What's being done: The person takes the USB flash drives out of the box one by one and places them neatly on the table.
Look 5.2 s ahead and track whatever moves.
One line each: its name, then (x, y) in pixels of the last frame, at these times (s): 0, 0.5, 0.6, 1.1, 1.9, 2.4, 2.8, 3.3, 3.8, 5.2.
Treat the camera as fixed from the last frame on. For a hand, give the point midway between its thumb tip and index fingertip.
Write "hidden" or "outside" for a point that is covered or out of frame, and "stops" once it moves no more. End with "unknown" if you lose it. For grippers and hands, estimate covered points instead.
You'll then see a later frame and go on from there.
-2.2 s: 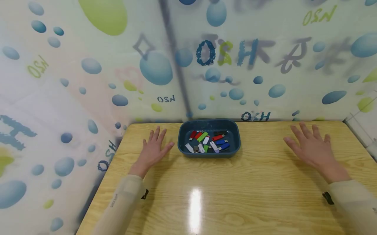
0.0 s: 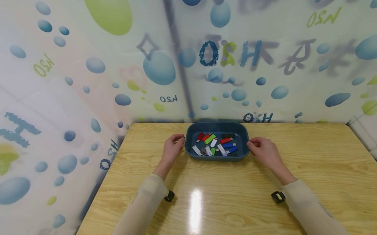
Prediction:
dark blue plastic box: (217, 141) (231, 145) (233, 146) (237, 147) stops
white and purple USB drive: (222, 150) (222, 150) (222, 150) (222, 150) (222, 150) (238, 152) (236, 150) (237, 150) (241, 146) (287, 156)
left hand: (180, 137) (188, 139) (190, 140) (197, 143) (200, 146) stops
right hand: (245, 143) (260, 147) (263, 147) (268, 143) (234, 152) (235, 154) (233, 151) (233, 150) (237, 145) (284, 157)

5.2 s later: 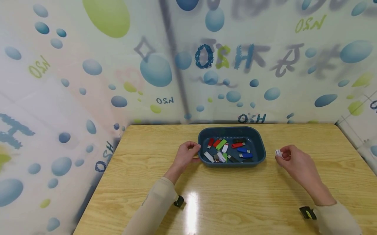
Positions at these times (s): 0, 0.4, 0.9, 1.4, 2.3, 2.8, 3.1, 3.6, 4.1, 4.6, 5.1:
white and purple USB drive: (280, 154) (279, 159) (278, 161) stops
black USB drive: (232, 159) (232, 159) (232, 159) (232, 159) (232, 159) (232, 159) (232, 159) (232, 158) (232, 158) (232, 152) (241, 144)
right hand: (277, 156) (276, 160) (276, 161) (277, 160) (246, 150) (229, 152) (226, 153) (226, 159) (227, 158) (227, 151) (236, 146)

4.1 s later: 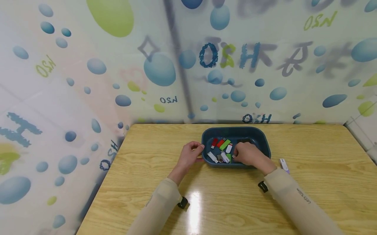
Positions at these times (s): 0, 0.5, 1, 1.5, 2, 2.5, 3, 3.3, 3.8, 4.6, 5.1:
black USB drive: (236, 159) (236, 153) (245, 145) (266, 144) (283, 147) (293, 154) (295, 164) (294, 168) (294, 168) hidden hidden
right hand: (231, 159) (231, 152) (241, 146) (259, 145) (277, 148) (289, 156) (292, 162) (291, 164) (290, 164) (271, 148) (246, 152)

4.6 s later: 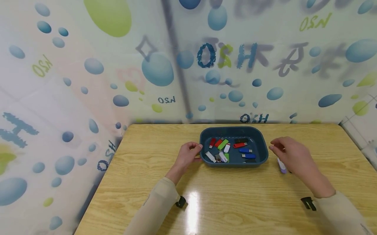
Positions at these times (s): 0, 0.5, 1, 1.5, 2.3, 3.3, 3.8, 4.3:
blue USB drive: (249, 156) (249, 156) (246, 155) (246, 155) (247, 154) (252, 144) (270, 141) (286, 145)
right hand: (268, 147) (244, 151) (240, 156) (240, 157) (240, 155) (247, 146) (264, 143) (280, 146)

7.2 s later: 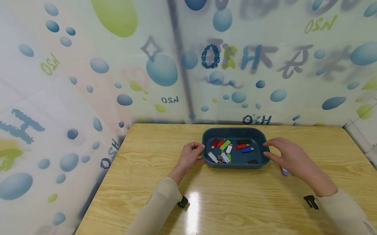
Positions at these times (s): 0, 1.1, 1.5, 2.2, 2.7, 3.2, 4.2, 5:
black USB drive: (253, 162) (253, 162) (250, 158) (249, 156) (248, 152) (266, 150) (307, 159) (315, 166)
right hand: (261, 151) (244, 162) (244, 163) (243, 160) (243, 155) (260, 150) (301, 155) (312, 161)

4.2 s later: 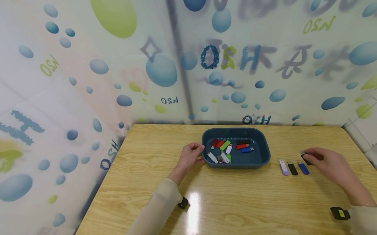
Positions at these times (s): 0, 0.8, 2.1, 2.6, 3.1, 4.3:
black USB drive: (307, 159) (315, 166) stops
right hand: (301, 155) (312, 161) (312, 164) (309, 155) (277, 142) (241, 149)

